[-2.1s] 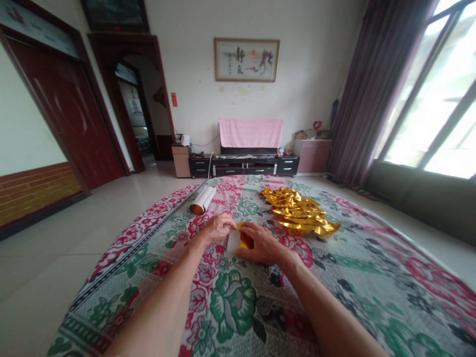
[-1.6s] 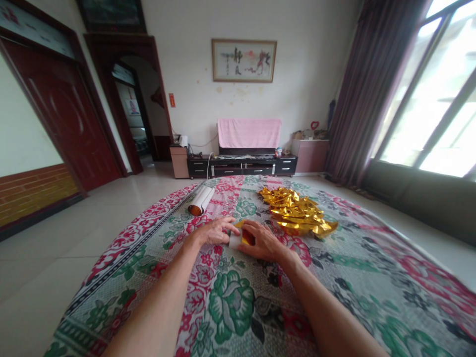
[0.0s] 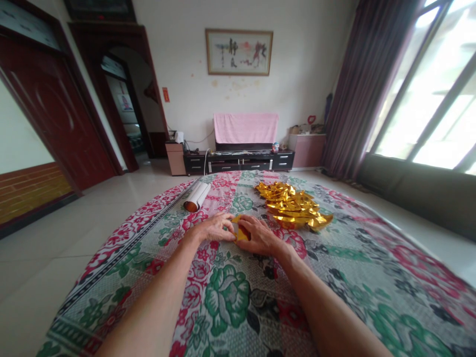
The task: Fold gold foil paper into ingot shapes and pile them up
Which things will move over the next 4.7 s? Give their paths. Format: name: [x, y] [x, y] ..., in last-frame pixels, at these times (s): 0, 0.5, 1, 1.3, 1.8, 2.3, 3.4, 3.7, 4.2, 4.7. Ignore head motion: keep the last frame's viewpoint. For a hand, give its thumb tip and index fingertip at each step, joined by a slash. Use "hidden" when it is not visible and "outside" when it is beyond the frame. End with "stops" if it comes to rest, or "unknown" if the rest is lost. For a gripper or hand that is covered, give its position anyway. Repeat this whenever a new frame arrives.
left hand: [232, 239]/[233, 237] [232, 240]/[232, 238] [233, 240]/[232, 238] [232, 240]/[232, 238] [234, 240]/[231, 238] [235, 240]/[236, 233] [234, 239]/[237, 237] [233, 239]/[237, 235] [231, 236]/[236, 236] [223, 224]/[229, 222]

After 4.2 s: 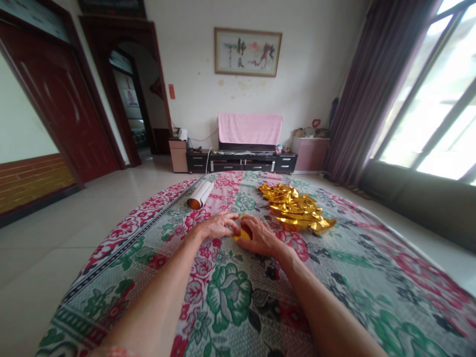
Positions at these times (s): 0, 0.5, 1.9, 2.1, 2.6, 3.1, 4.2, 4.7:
left hand: [234, 235]/[238, 236] [226, 223]/[231, 221] [236, 231]/[237, 231] [237, 232]/[238, 231] stops
right hand: [239, 240]/[240, 229] [239, 240]/[240, 228] [245, 232]/[247, 231] [246, 235]/[243, 235] [249, 243]/[242, 245] [244, 240]/[241, 245] [245, 236]/[241, 240] [247, 239]/[239, 237]

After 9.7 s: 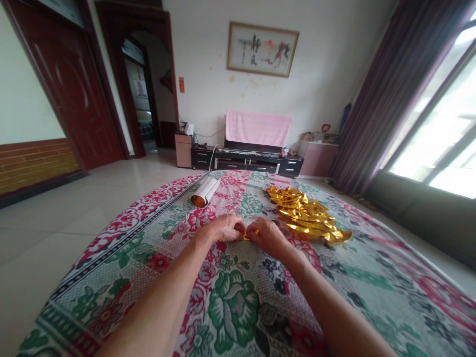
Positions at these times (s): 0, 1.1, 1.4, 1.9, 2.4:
left hand: [240, 237]/[244, 235] [241, 237]/[243, 235] [244, 239]/[244, 235] [240, 237]/[243, 235] [237, 227]/[241, 227]

